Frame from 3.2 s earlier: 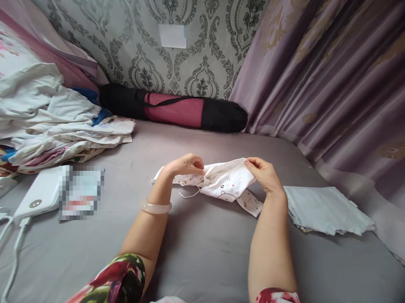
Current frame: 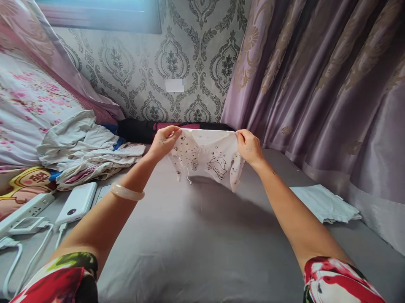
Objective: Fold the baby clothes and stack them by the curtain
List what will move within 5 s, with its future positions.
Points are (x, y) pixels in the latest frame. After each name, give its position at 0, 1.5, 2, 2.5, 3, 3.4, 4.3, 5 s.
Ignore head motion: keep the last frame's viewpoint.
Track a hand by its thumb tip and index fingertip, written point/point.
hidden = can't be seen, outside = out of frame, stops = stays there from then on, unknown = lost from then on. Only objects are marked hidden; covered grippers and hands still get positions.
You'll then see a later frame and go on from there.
white patterned baby shirt: (208, 155) (202, 184) (201, 185) (201, 184) (199, 181) stops
left hand: (182, 132)/(182, 134) (185, 160)/(183, 163) (189, 162)/(188, 164) (188, 161)/(185, 159) (218, 170)/(221, 170) (220, 170)/(224, 169) (223, 177)/(224, 168) (226, 175)/(224, 168)
right hand: (237, 132)/(233, 136) (216, 164)/(217, 166) (212, 162)/(212, 164) (225, 164)/(225, 169) (236, 183)/(238, 181) (240, 174)/(241, 170) (219, 167)/(220, 164) (239, 176)/(242, 172)

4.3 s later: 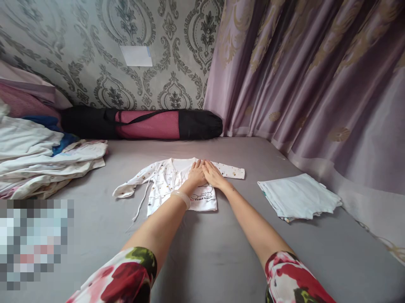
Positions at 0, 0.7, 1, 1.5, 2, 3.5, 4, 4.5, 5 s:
left hand: (209, 174)/(209, 163) (212, 173)/(210, 163) (209, 172)/(209, 163) (207, 173)/(202, 165) (144, 169)/(142, 164) (114, 180)/(119, 171) (140, 176)/(146, 170) (153, 171)/(158, 170) (175, 201)/(173, 202)
right hand: (204, 165)/(205, 160) (227, 173)/(230, 166) (240, 171)/(241, 165) (225, 172)/(228, 165) (203, 176)/(203, 171) (155, 174)/(157, 165) (155, 174)/(157, 166) (173, 174)/(171, 176) (179, 205)/(177, 201)

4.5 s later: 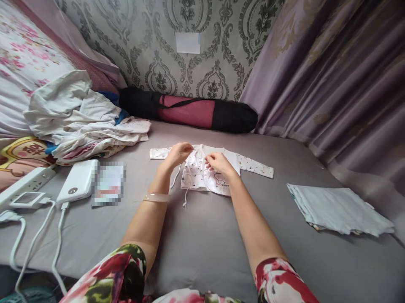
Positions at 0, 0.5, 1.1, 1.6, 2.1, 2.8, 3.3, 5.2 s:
left hand: (191, 152)/(194, 152) (206, 182)/(204, 183) (203, 183)/(200, 182) (205, 176)/(205, 179) (213, 179)/(216, 183) (192, 177)/(192, 176) (186, 178)/(190, 176) unknown
right hand: (207, 158)/(203, 160) (209, 187)/(207, 183) (216, 174)/(216, 175) (216, 172)/(215, 173) unknown

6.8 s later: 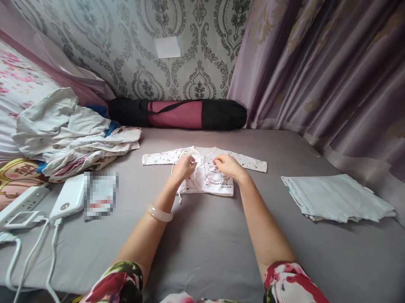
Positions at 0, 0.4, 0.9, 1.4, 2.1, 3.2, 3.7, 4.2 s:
left hand: (195, 163)/(195, 163) (193, 177)/(196, 169) (191, 174)/(195, 174) (171, 177)/(168, 177) (185, 160)/(186, 157) (170, 190)/(167, 191) (172, 185)/(166, 187) (194, 182)/(191, 182)
right hand: (216, 163)/(211, 165) (206, 172)/(208, 163) (205, 180)/(205, 170) (200, 199)/(197, 193) (201, 196)/(200, 202) (232, 193)/(240, 196) (231, 186)/(239, 194) (181, 156)/(181, 157)

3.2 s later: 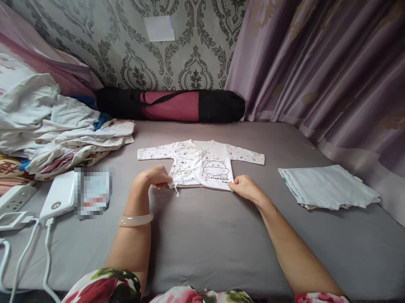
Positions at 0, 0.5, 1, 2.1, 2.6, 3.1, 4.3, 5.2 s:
left hand: (168, 185)/(165, 186) (171, 180)/(165, 182) (193, 176)/(190, 177) (188, 165)/(199, 160) (208, 178)/(206, 166) (210, 182)/(205, 166) (228, 154)/(228, 150) (231, 159)/(229, 150)
right hand: (231, 186)/(239, 189) (230, 179)/(238, 186) (179, 150)/(179, 151) (207, 150)/(212, 144) (216, 149)/(220, 143) (218, 153)/(222, 147) (259, 152)/(261, 152) (242, 138)/(241, 138)

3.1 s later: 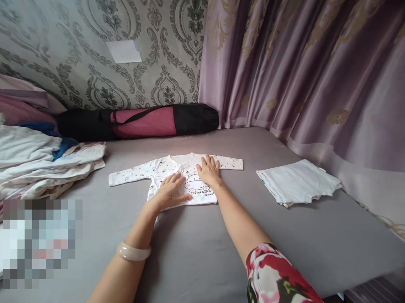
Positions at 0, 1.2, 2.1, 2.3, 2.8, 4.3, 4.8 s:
left hand: (191, 197)/(186, 179) (208, 163)/(208, 159) (211, 168)/(209, 159) (206, 165)/(207, 159) (177, 157)/(178, 154) (178, 166)/(180, 166) (124, 170)/(119, 172)
right hand: (198, 164)/(202, 157) (237, 158)/(239, 157) (218, 146)/(217, 147) (212, 149)/(211, 150) (194, 152)/(185, 154) (198, 163)/(204, 156) unknown

